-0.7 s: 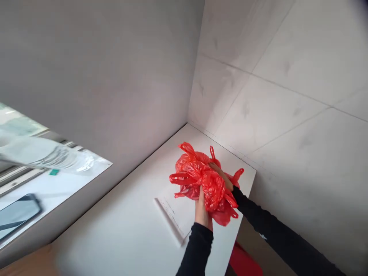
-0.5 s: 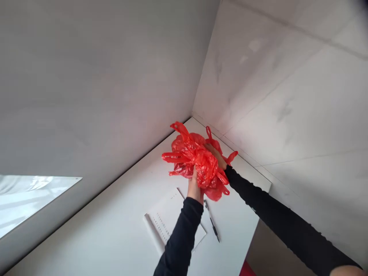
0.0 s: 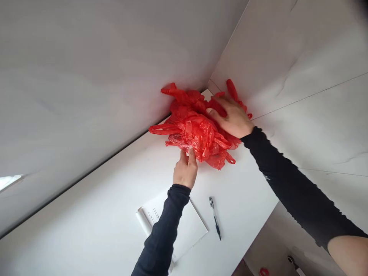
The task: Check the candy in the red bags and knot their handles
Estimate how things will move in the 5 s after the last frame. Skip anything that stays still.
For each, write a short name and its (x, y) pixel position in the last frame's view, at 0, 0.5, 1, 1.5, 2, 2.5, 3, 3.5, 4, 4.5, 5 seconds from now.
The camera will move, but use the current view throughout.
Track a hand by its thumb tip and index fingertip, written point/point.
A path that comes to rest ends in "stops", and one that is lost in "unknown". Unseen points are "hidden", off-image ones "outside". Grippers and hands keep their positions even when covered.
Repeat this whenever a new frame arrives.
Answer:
bunch of red plastic bags: (198, 129) (208, 123) stops
red plastic bag of candy: hidden (213, 154) (213, 154) (213, 154) (213, 154) (213, 154) (213, 154) (230, 177) outside outside outside
left hand: (193, 147)/(191, 148) (159, 225)/(163, 215) outside unknown
right hand: (210, 112)/(211, 100) (225, 205)/(225, 206) (234, 218)/(233, 215) (234, 218)/(234, 212) (231, 227)/(231, 221) (231, 204)/(231, 192) (225, 179)/(227, 170) (249, 218)/(248, 204) outside outside outside

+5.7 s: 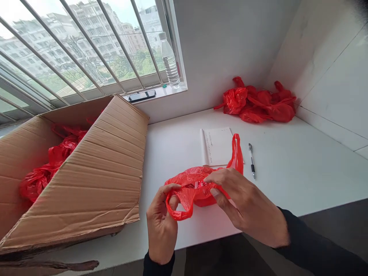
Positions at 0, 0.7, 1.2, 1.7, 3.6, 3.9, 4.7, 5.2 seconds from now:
red plastic bag of candy: (200, 187) (201, 193) (198, 196) (199, 203) (192, 192) hidden hidden (190, 201)
left hand: (176, 193)/(180, 187) (167, 199)/(173, 191) (153, 198)/(165, 193) (162, 198)/(164, 218) (154, 180)/(154, 213) unknown
right hand: (220, 196)/(208, 192) (212, 191)/(206, 174) (204, 183)/(198, 178) (195, 194)/(198, 194) unknown

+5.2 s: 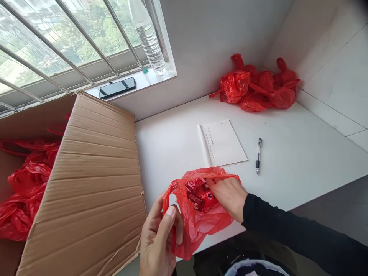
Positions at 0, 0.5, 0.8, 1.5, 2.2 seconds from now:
left hand: (174, 206)/(170, 185) (176, 208)/(174, 187) (180, 208)/(176, 186) (172, 207)/(172, 195) (174, 209)/(170, 187)
right hand: (225, 193)/(211, 183) (228, 189)/(218, 187) (221, 190)/(208, 181) (207, 203)/(193, 192) (233, 209)/(222, 208)

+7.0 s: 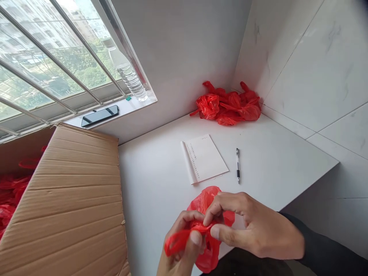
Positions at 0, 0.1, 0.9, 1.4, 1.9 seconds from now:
red plastic bag of candy: (208, 222) (208, 223) (200, 235) (208, 235) (204, 225)
left hand: (202, 228)/(204, 220) (188, 217)/(201, 214) (195, 229)/(198, 223) (190, 225)/(197, 208) (168, 252)/(171, 230)
right hand: (214, 232)/(207, 226) (215, 226)/(209, 222) (201, 222)/(191, 220) (200, 212)/(197, 214) (226, 195)/(227, 198)

